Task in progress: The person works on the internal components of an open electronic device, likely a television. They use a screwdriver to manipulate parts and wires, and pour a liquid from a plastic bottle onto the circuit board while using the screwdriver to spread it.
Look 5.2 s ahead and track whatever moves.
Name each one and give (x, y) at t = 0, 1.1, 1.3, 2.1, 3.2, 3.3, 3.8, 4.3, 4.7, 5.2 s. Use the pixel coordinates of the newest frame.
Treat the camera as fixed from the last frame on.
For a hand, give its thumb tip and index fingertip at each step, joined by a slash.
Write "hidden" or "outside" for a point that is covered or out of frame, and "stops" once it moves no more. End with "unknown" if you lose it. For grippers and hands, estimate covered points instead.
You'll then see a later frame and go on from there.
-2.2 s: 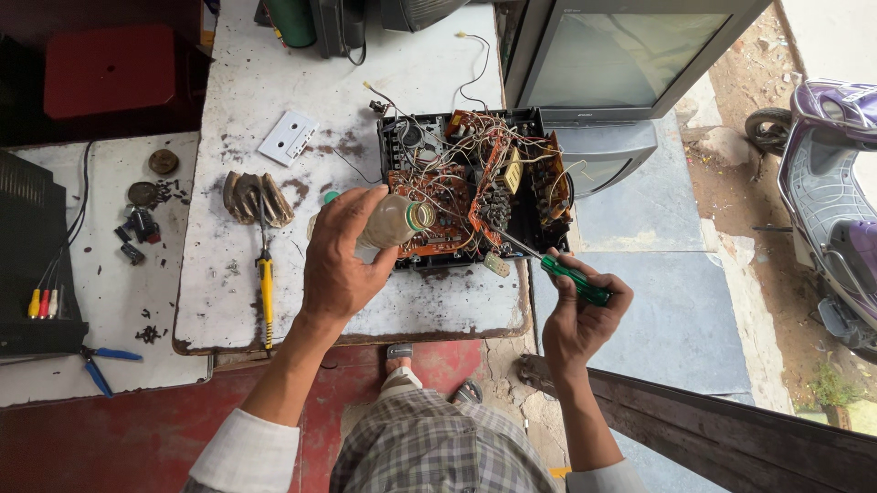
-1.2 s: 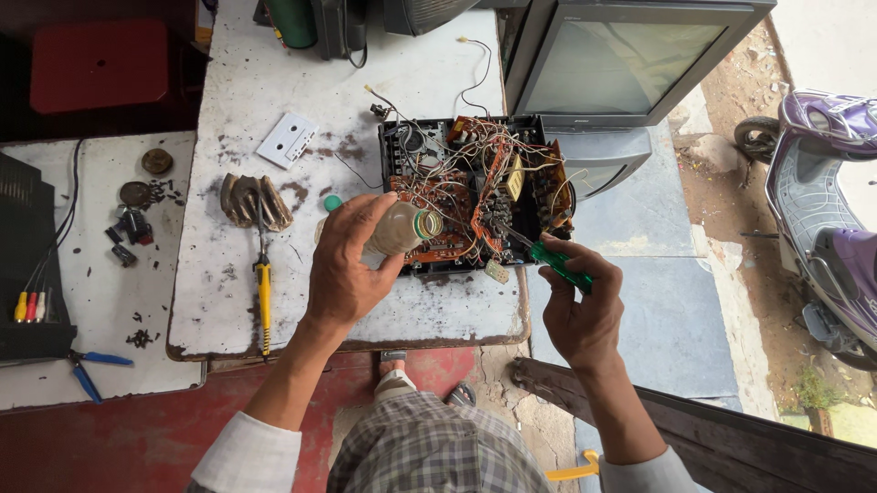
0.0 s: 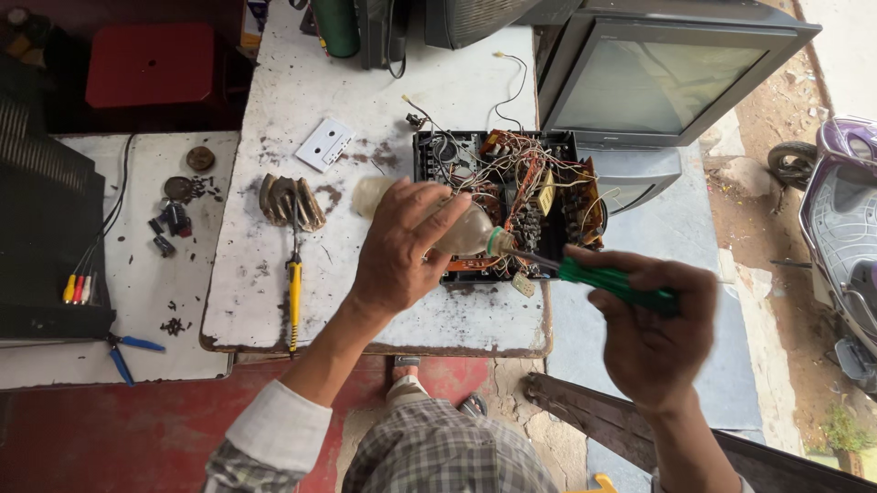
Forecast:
clear plastic bottle: (432, 220) (427, 174) (428, 179) (405, 206) (405, 195) (408, 194) (416, 174) (424, 162) stops
green-handled screwdriver: (570, 270) (551, 252) (549, 254) (589, 268) (556, 251) (580, 245) (602, 250) (537, 226) (537, 229) (534, 233)
left hand: (454, 246)/(468, 196) (461, 205)/(490, 179) (460, 208)/(491, 180) (425, 232)/(432, 178) (430, 222)/(432, 167) (430, 222)/(435, 167) (438, 207)/(460, 153) (452, 189)/(484, 158) stops
right hand: (597, 290)/(642, 277) (572, 274)/(612, 269) (570, 274)/(611, 271) (609, 283)/(637, 284) (569, 264)/(579, 256) (596, 263)/(619, 255) (636, 271)/(690, 279) (558, 246)/(599, 239) (559, 246)/(600, 244) (556, 251)/(596, 249)

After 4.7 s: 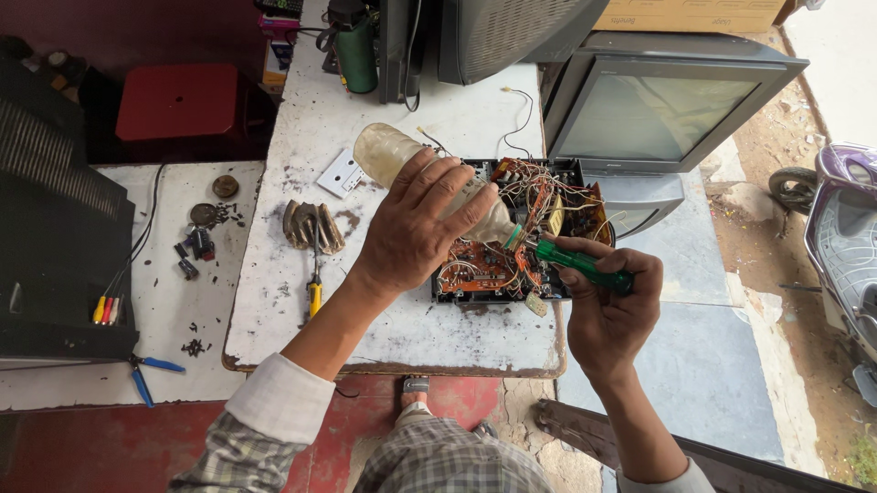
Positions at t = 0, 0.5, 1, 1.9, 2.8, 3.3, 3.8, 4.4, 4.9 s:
clear plastic bottle: (436, 186) (432, 185) (422, 195) (407, 213) (413, 214) (419, 204) (441, 186) (461, 178) (490, 210)
green-handled screwdriver: (545, 251) (542, 254) (615, 278) (580, 298) (592, 222) (583, 205) (617, 244) (596, 255) (626, 279)
left hand: (463, 214)/(495, 187) (461, 213)/(493, 189) (442, 219)/(470, 176) (424, 237)/(440, 191) (429, 237)/(444, 191) (441, 232)/(453, 182) (464, 218)/(484, 163) (487, 208)/(527, 178) (507, 236)/(555, 207)
right hand: (566, 267)/(606, 265) (564, 271)/(602, 270) (652, 299)/(677, 295) (590, 314)/(620, 319) (614, 200)/(634, 191) (600, 180)/(621, 165) (655, 261)/(711, 258) (620, 273)/(665, 272) (648, 297)/(695, 296)

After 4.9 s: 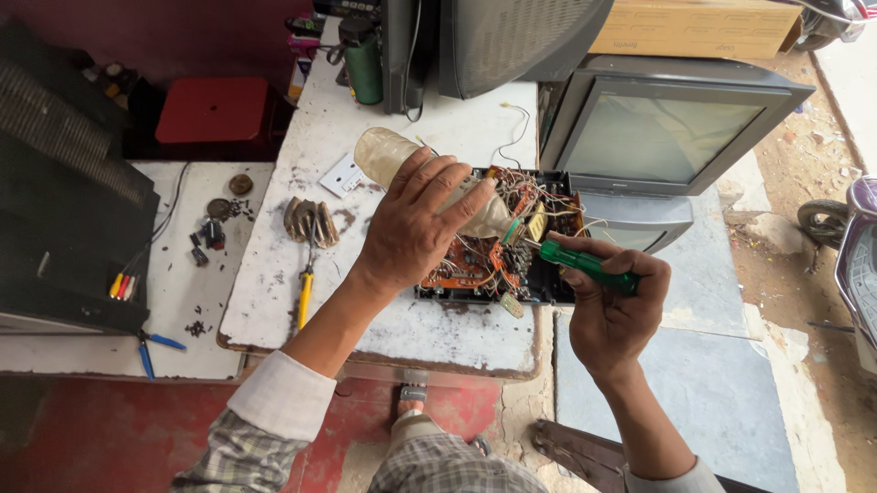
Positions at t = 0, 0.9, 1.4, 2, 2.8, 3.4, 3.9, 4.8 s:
clear plastic bottle: (436, 185) (400, 228) (401, 222) (411, 204) (448, 205) (431, 173) (429, 180) (416, 197)
green-handled screwdriver: (551, 251) (572, 259) (571, 245) (551, 214) (569, 249) (533, 239) (532, 243) (563, 263)
left hand: (456, 213)/(491, 182) (419, 249)/(417, 199) (417, 245)/(418, 194) (425, 229)/(429, 176) (470, 237)/(483, 185) (454, 200)/(484, 173) (449, 206)/(478, 180) (435, 223)/(442, 168)
right hand: (571, 268)/(612, 267) (596, 255)/(616, 255) (597, 233)/(614, 229) (559, 190)/(582, 179) (594, 268)/(636, 260) (551, 259)/(585, 259) (557, 263)/(584, 260) (583, 275)/(608, 273)

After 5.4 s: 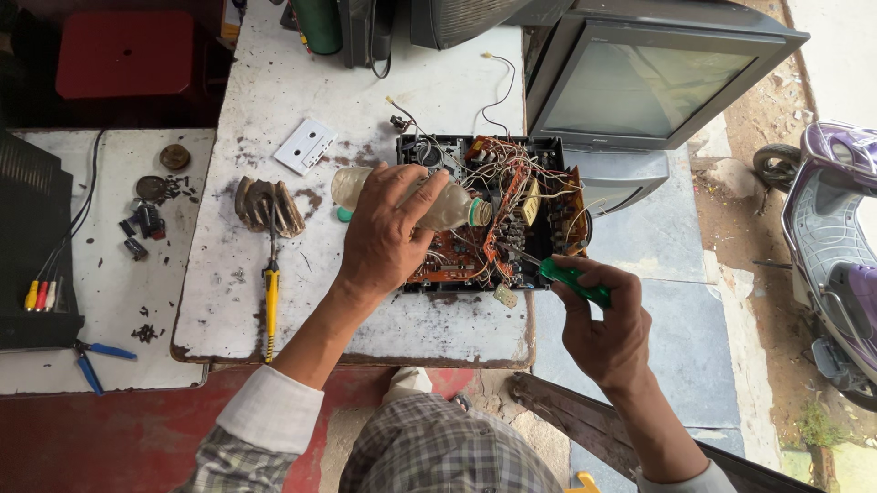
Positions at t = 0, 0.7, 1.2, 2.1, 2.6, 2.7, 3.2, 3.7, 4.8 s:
clear plastic bottle: (410, 200) (410, 197) (411, 199) (454, 208) (451, 171) (450, 169) (452, 169) (455, 199) (422, 209)
green-handled screwdriver: (550, 268) (620, 240) (581, 273) (629, 265) (567, 247) (570, 246) (571, 254) (625, 266) (568, 277)
left hand: (431, 227)/(444, 173) (431, 222)/(441, 167) (431, 227)/(442, 169) (471, 238)/(496, 187) (482, 205)/(521, 175) (481, 202)/(522, 175) (488, 205)/(524, 179) (474, 226)/(502, 182) (440, 235)/(456, 184)
right hand: (559, 279)/(590, 273) (604, 246)/(603, 237) (525, 253)/(515, 253) (678, 273)/(711, 273) (597, 276)/(628, 275) (601, 275)/(632, 270) (593, 280)/(622, 272) (669, 281)/(694, 275) (581, 286)/(610, 284)

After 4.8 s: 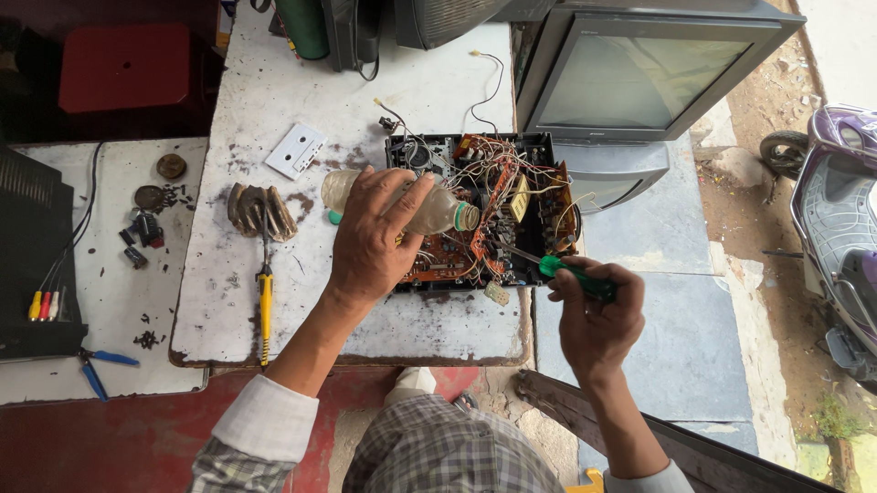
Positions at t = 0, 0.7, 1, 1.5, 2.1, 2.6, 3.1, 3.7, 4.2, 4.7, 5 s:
clear plastic bottle: (400, 203) (407, 194) (409, 192) (412, 187) (428, 163) (431, 152) (434, 157) (418, 190) (413, 189) (407, 184) (406, 184)
green-handled screwdriver: (550, 266) (600, 248) (570, 241) (566, 226) (587, 235) (563, 227) (563, 227) (586, 247) (578, 228) (564, 223) (560, 220)
left hand: (421, 228)/(430, 176) (427, 222)/(438, 168) (429, 219)/(443, 168) (433, 222)/(451, 166) (456, 198)/(486, 152) (454, 179)/(498, 152) (456, 180)/(501, 153) (437, 217)/(453, 165) (432, 216)/(446, 162) (424, 212)/(439, 160) (424, 211)/(439, 158)
right hand: (563, 274)/(591, 271) (629, 250)/(654, 253) (598, 233)/(619, 233) (586, 207)/(606, 203) (619, 252)/(662, 246) (588, 247)/(626, 241) (594, 245)/(627, 242) (626, 237)/(634, 238) (611, 210)/(622, 214) (592, 200)/(604, 201) (582, 194)/(597, 197)

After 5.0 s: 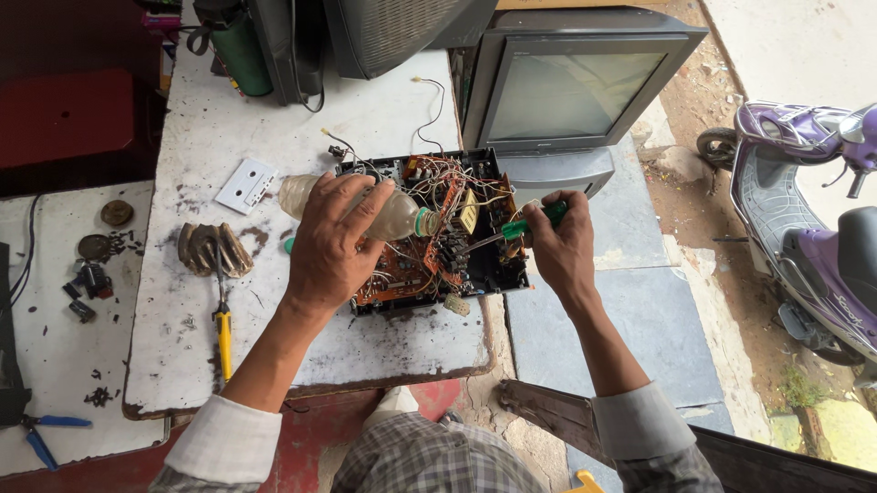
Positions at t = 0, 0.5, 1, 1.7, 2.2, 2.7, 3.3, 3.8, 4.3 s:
clear plastic bottle: (359, 208) (359, 196) (375, 197) (368, 172) (368, 179) (353, 206) (347, 208) (347, 206) (368, 206)
green-handled screwdriver: (513, 230) (512, 223) (564, 249) (495, 231) (507, 231) (539, 257) (521, 249) (512, 230) (540, 260)
left hand: (381, 233)/(388, 181) (384, 225)/(394, 171) (406, 225)/(415, 173) (401, 199)/(429, 171) (398, 204)/(423, 163) (378, 231)/(383, 178) (373, 234)/(372, 181) (371, 232)/(374, 178) (392, 232)/(403, 183)
right hand: (530, 204)/(544, 205) (525, 195)/(541, 195) (603, 257)/(641, 261) (525, 245)/(554, 240) (540, 244)/(563, 242) (573, 249)/(583, 249) (551, 235)/(563, 237) (529, 207)/(545, 205) (577, 276)/(613, 272)

